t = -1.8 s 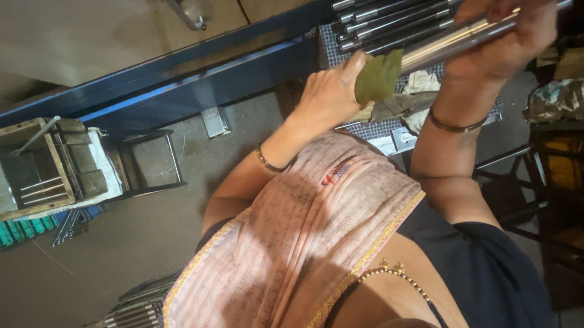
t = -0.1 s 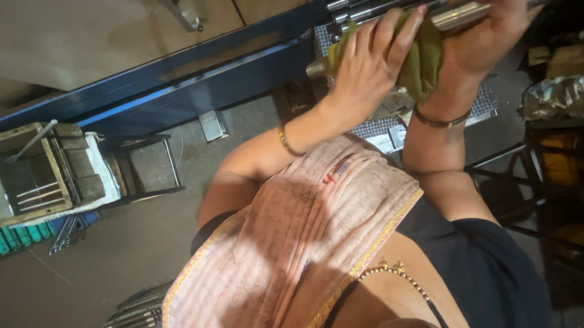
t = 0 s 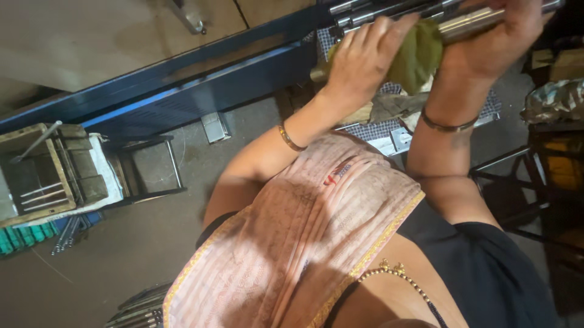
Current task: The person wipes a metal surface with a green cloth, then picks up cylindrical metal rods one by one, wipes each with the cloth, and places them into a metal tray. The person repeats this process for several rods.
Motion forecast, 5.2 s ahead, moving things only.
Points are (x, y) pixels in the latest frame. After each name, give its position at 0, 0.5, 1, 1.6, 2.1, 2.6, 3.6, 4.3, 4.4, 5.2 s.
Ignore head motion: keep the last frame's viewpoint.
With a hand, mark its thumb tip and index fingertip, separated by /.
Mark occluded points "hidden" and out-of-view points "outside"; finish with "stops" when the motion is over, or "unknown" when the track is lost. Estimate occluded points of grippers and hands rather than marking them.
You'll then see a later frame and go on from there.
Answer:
polished steel tube: (438, 35) (479, 48) (460, 79) (481, 82) (401, 83) (300, 105) (325, 92) (374, 60) (371, 62) (160, 66)
green cloth: (409, 55) (358, 86) (335, 83) (381, 94) (376, 72) stops
thin cleaning rod with rag: (397, 107) (397, 107) (397, 107) (397, 107) (397, 107) (397, 107) (432, 108) (438, 112) (437, 111) (278, 115)
left hand: (385, 47)/(411, 10) (357, 106)/(354, 72) (345, 85)/(350, 92) (393, 64)/(400, 78) (362, 67)/(385, 76) (291, 83)/(292, 90) (310, 71)/(316, 77) (391, 70)/(385, 62) (388, 71)/(383, 63) (107, 54)/(131, 63)
right hand: outside (565, 26)/(528, 26) (560, 75)/(528, 71) outside/(566, 83) (436, 76)/(439, 77) unknown

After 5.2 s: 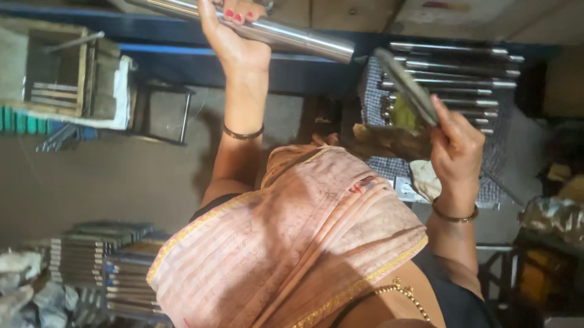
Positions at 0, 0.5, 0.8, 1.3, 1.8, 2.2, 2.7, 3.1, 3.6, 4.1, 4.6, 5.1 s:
polished steel tube: (242, 22) (266, 52) (272, 49) (233, 52) (228, 47) (251, 52) (293, 78) (310, 64) (403, 100) (402, 129) (350, 133) (216, 126)
thin cleaning rod with rag: (422, 105) (411, 115) (370, 118) (357, 138) (344, 141) (326, 127) (303, 156) (370, 150) outside (493, 122) (493, 162) (430, 166)
left hand: outside/(219, 7) (226, 11)/(240, 29) (244, 5)/(254, 33) (203, 18)/(212, 41) (179, 15)/(198, 38) (214, 14)/(226, 39) (294, 52)/(292, 63) (324, 41)/(317, 55) (419, 116)/(415, 104) (407, 132)/(410, 128) (361, 138)/(363, 135) (239, 128)/(238, 119)
right hand: (439, 126)/(437, 98) (395, 108)/(385, 87) (378, 145)/(396, 100) (448, 191)/(436, 182) (491, 215)/(471, 176) (537, 195)/(488, 157) (495, 152)/(457, 102) (439, 127)/(413, 100) (523, 79)/(514, 55) (493, 112)/(488, 110) (564, 165)/(562, 160) (520, 178)/(513, 176)

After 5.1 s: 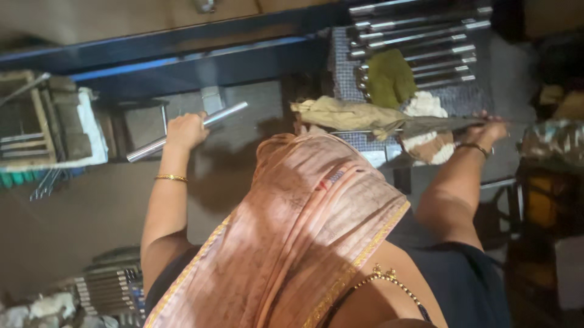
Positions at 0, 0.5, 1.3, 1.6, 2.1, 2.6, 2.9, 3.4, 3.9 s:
polished steel tube: (187, 132) (245, 101) (229, 135) (209, 151) (186, 157) (166, 178) (165, 169) (152, 181) (169, 176)
left hand: (211, 128)/(207, 119) (262, 103)/(249, 88) (235, 138)/(230, 128) (222, 151)/(217, 142) (215, 153)/(210, 148) (193, 167)/(183, 156) (177, 156)/(169, 161) (120, 191)/(133, 193) (154, 156)/(164, 154)
right hand: (503, 110)/(496, 109) (431, 50)/(430, 54) (269, 133)/(261, 123) (242, 143)/(234, 130) (181, 175)/(174, 156) (166, 193)/(156, 180) (163, 163)/(160, 160) (185, 165)/(156, 140) (151, 212)/(128, 195)

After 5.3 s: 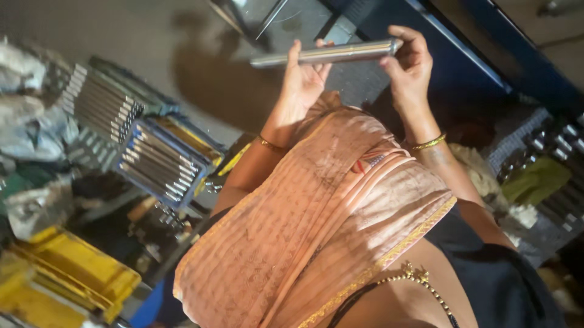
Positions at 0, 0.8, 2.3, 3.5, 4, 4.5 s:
polished steel tube: (327, 55) (431, 148) (397, 257) (406, 251) (413, 244) (414, 241)
flat metal snap gauge: hidden (485, 239) (455, 231) (456, 234) (459, 227) (465, 224)
left hand: (296, 42)/(314, 43) (426, 157)/(445, 156) (451, 231)/(442, 235) (465, 241)/(441, 236) (471, 234)/(444, 226) (476, 233)/(462, 227)
right hand: (375, 63)/(386, 41) (443, 135)/(427, 128) (415, 257)/(411, 253) (419, 242)/(416, 237) (425, 232)/(420, 237) (421, 223)/(418, 229)

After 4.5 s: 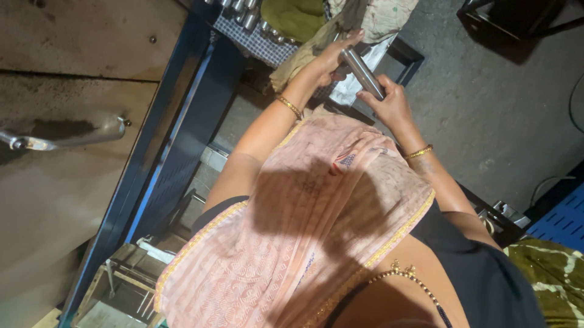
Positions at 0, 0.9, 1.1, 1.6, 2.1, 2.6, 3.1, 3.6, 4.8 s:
polished steel tube: (383, 97) (376, 81) (377, 86) (378, 93) (377, 98) (403, 84) (384, 78) (308, 79) (163, 218)
flat metal snap gauge: (351, 53) (343, 46) (343, 48) (354, 54) (353, 53) (340, 83) (342, 65) (335, 58) hidden
left hand: (365, 32)/(366, 33) (345, 19)/(343, 44) (351, 22)/(348, 43) (368, 34)/(371, 36) (369, 22)/(361, 40) (346, 58)/(347, 70) (349, 59)/(346, 62) (276, 29)/(273, 36) (112, 268)/(135, 260)
right hand: (359, 95)/(370, 92) (351, 84)/(373, 78) (353, 89)/(366, 85) (361, 97)/(365, 97) (353, 94)/(372, 90) (381, 75)/(401, 78) (361, 75)/(382, 74) (303, 85)/(303, 80) (230, 174)/(220, 157)

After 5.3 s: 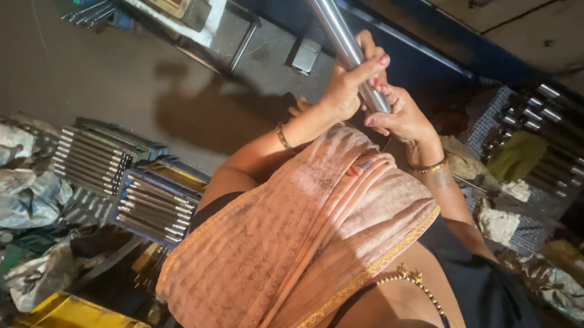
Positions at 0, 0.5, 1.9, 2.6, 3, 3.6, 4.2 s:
polished steel tube: (347, 44) (273, 56) outside outside outside outside outside
left hand: (385, 59)/(368, 62) outside/(245, 17) (184, 10)/(184, 7) outside outside outside outside
right hand: (367, 122)/(367, 101) (348, 127)/(345, 110) outside outside (207, 12)/outside (202, 2)/outside (230, 8)/(220, 2)

